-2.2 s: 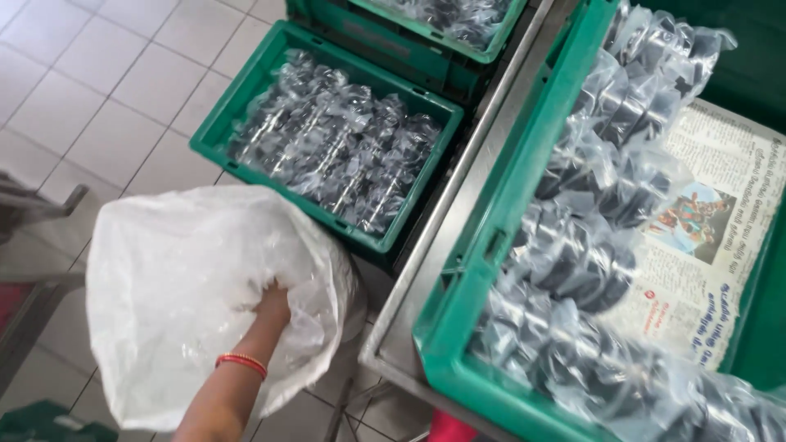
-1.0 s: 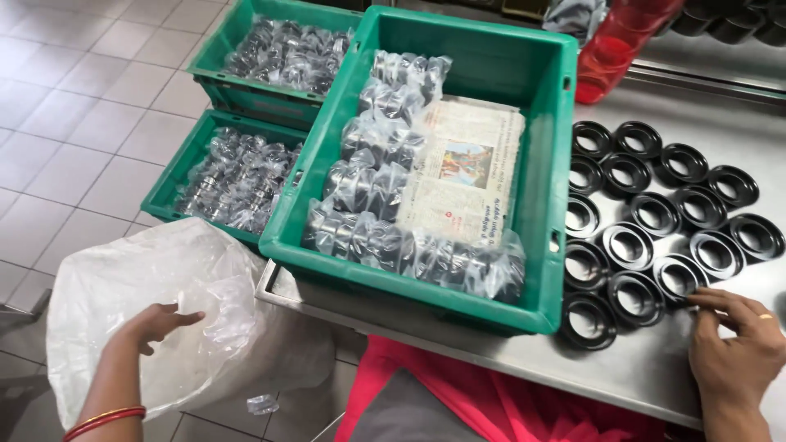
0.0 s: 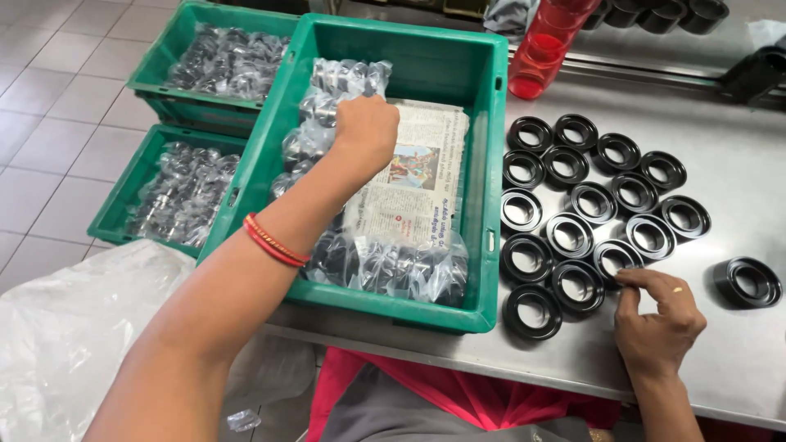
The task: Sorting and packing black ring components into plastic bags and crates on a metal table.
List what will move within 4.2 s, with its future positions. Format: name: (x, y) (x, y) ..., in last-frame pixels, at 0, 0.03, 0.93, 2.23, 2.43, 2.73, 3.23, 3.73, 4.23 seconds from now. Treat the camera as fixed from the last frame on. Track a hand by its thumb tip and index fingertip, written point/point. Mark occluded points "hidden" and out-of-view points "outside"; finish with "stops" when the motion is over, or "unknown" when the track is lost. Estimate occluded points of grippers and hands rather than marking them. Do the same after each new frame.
black ring: hidden hidden (401, 98) (467, 120) (627, 202) (685, 313) (662, 288) (618, 241) (618, 241)
black ring: hidden hidden hidden hidden hidden hidden (368, 162) (367, 144) (386, 144)
bunch of clear plastic bags: hidden hidden (420, 84) (324, 127) (326, 131) (330, 137) (336, 147) (342, 158) (360, 163)
left hand: (375, 135)/(378, 129) (376, 132)/(379, 126) (418, 73)/(421, 95) (343, 89)/(305, 76) (330, 120)/(331, 95) (346, 155)/(324, 116) (368, 139)/(361, 122) (384, 104)/(371, 118) (402, 95)/(390, 115)
right hand: (639, 281)/(623, 276) (637, 277)/(621, 272) (432, 106)/(430, 89) (485, 132)/(500, 99) (637, 212)/(652, 184) (659, 322)/(686, 301) (622, 230)/(627, 216) (401, 139)/(401, 109) (407, 86)/(400, 108)

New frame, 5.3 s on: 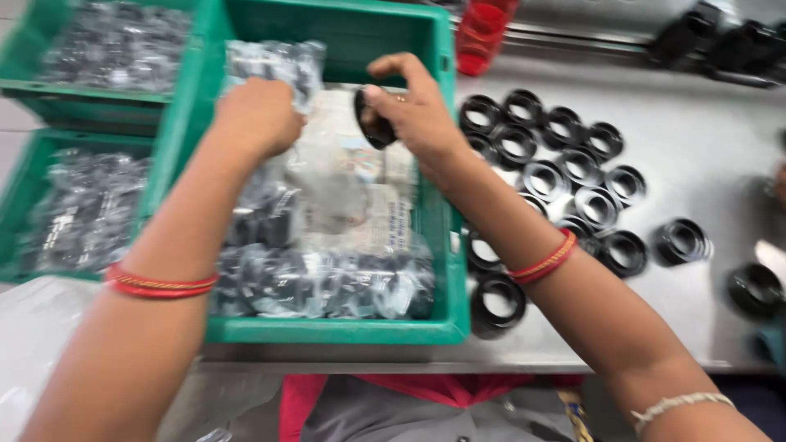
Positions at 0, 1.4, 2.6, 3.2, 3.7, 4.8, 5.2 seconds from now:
black ring: (373, 117) (645, 184) stops
bunch of clear plastic bags: hidden hidden (196, 128) (206, 125) (201, 134) (307, 174) (322, 175)
left hand: (301, 124)/(281, 113) (230, 73)/(238, 66) (267, 153)/(268, 131) (273, 142)/(278, 127) (271, 147)/(272, 129) (354, 96)/(354, 123) (348, 99)/(355, 114)
right hand: (368, 94)/(375, 72) (575, 203)/(594, 187) (450, 182)/(448, 155) (351, 189)/(340, 173) (339, 183)/(337, 168) (354, 127)/(358, 81) (350, 122)/(362, 91)

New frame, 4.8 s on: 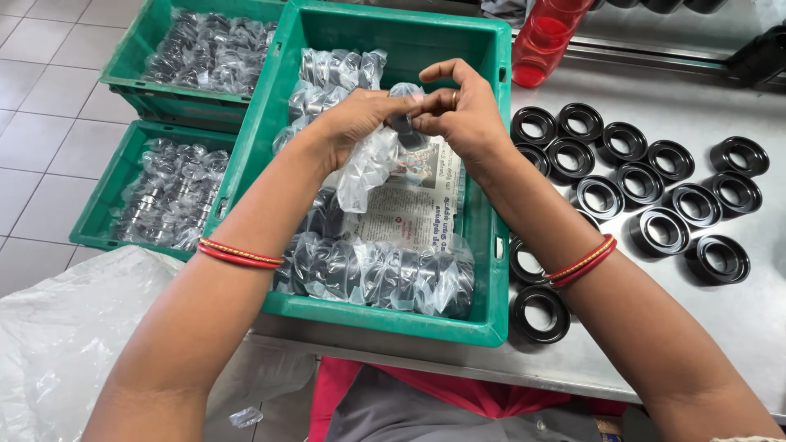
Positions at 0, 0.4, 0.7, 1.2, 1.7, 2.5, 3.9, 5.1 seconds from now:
black ring: (407, 117) (409, 120) (403, 125) (391, 130) (402, 118) (396, 109) (651, 279) hidden
bunch of clear plastic bags: (367, 166) (380, 169) (374, 170) (342, 159) (354, 160) (361, 163) (341, 137) (360, 172)
left hand: (419, 93)/(416, 119) (412, 97)/(417, 112) (411, 99)/(415, 117) (380, 114)/(369, 122) (395, 97)/(399, 110) (400, 86)/(390, 98) (374, 69)/(332, 72) (380, 110)/(372, 84)
right hand: (416, 123)/(423, 80) (411, 119)/(425, 90) (412, 124)/(420, 130) (436, 84)/(433, 96) (450, 76)/(468, 60) (422, 80)/(408, 105) (629, 290)/(647, 284) (414, 100)/(417, 98)

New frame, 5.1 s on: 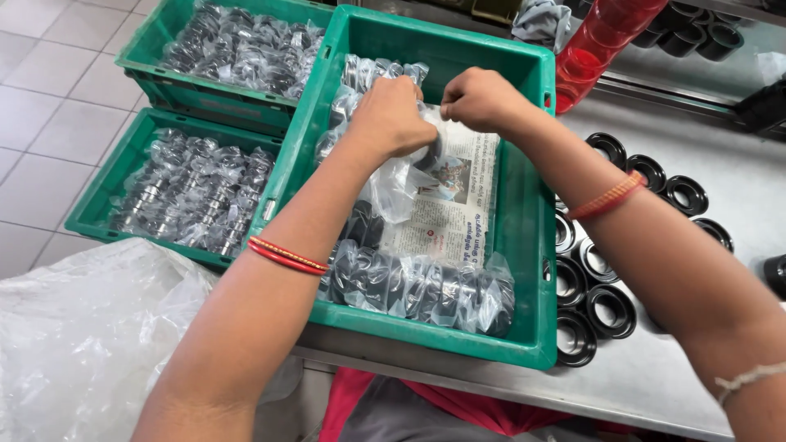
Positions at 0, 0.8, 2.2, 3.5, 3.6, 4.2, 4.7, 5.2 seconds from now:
black ring: (733, 291) (733, 291) (733, 291) (738, 273) (740, 270) (759, 247) stops
black ring: hidden (687, 300) (687, 300) (660, 299) (662, 295) (743, 290) stops
black ring: (425, 147) (426, 146) (521, 122) hidden hidden hidden hidden hidden
bunch of clear plastic bags: (393, 184) (395, 191) (375, 181) (413, 189) (412, 185) (455, 189) (476, 101) (536, 106)
left hand: (421, 126)/(413, 100) (429, 109)/(422, 113) (406, 99)/(392, 99) (469, 100)/(438, 121) (472, 97)/(445, 121) (472, 62)/(458, 119) (434, 37)/(450, 67) (435, 203)/(446, 199)
right hand: (448, 119)/(449, 117) (445, 121)/(445, 118) (519, 111)/(523, 134) (661, 262)/(678, 242) (665, 257)/(679, 237) (511, 171)/(523, 94) (456, 140)/(473, 70) (520, 107)/(565, 63)

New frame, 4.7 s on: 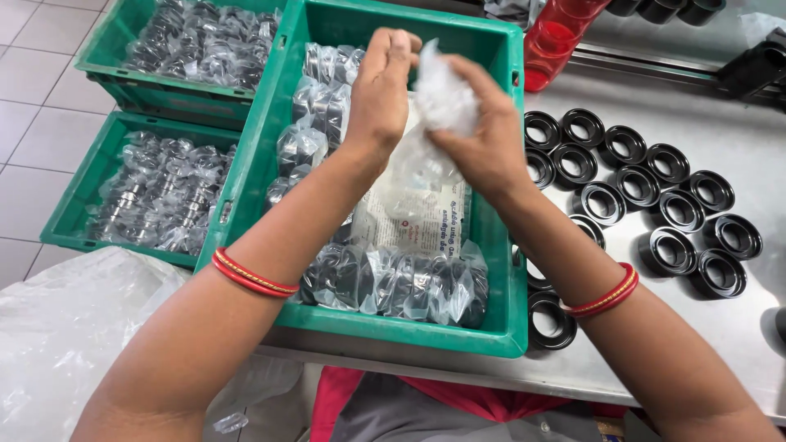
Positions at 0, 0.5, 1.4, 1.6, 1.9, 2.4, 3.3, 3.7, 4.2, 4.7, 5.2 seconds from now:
black ring: hidden hidden hidden hidden hidden (356, 95) (409, 127) (418, 113) (405, 123) (432, 136) (624, 185)
bunch of clear plastic bags: (442, 96) (511, 99) (446, 132) (438, 136) (430, 168) (419, 219) (423, 210) stops
clear plastic bag: hidden hidden hidden hidden hidden (358, 88) (414, 117) (427, 98) (409, 105) (318, 56) (266, 111)
left hand: (394, 29)/(415, 60) (411, 205)/(423, 199) (413, 151)/(429, 120) (421, 153)/(437, 129) (391, 123)/(410, 102) (347, 117)/(342, 93) (405, 86)/(397, 90) (424, 82)/(421, 109) (397, 91)/(394, 96) (303, 17)/(284, 33) (350, 115)/(326, 90)
right hand: (426, 138)/(438, 63) (492, 100)/(537, 50) (437, 163)/(428, 135) (429, 160)/(431, 129) (398, 179)/(397, 105) (425, 185)/(432, 164) (416, 148)/(420, 101) (428, 121)/(432, 100) (439, 105)/(423, 95) (427, 131)/(432, 100) (638, 182)/(657, 154)

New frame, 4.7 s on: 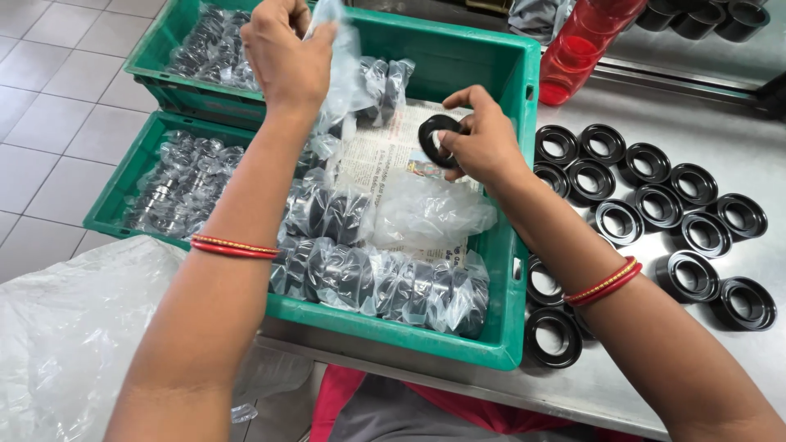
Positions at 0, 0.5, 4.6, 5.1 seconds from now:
black ring: (443, 140) (631, 194) (696, 342) (694, 345)
clear plastic bag: (338, 61) (288, 112) hidden hidden
left hand: (326, 25)/(308, 40) (366, 118)/(345, 94) unknown
right hand: (438, 135)/(445, 106) (644, 191)/(665, 164) (671, 360)/(675, 357) (668, 363)/(673, 359)

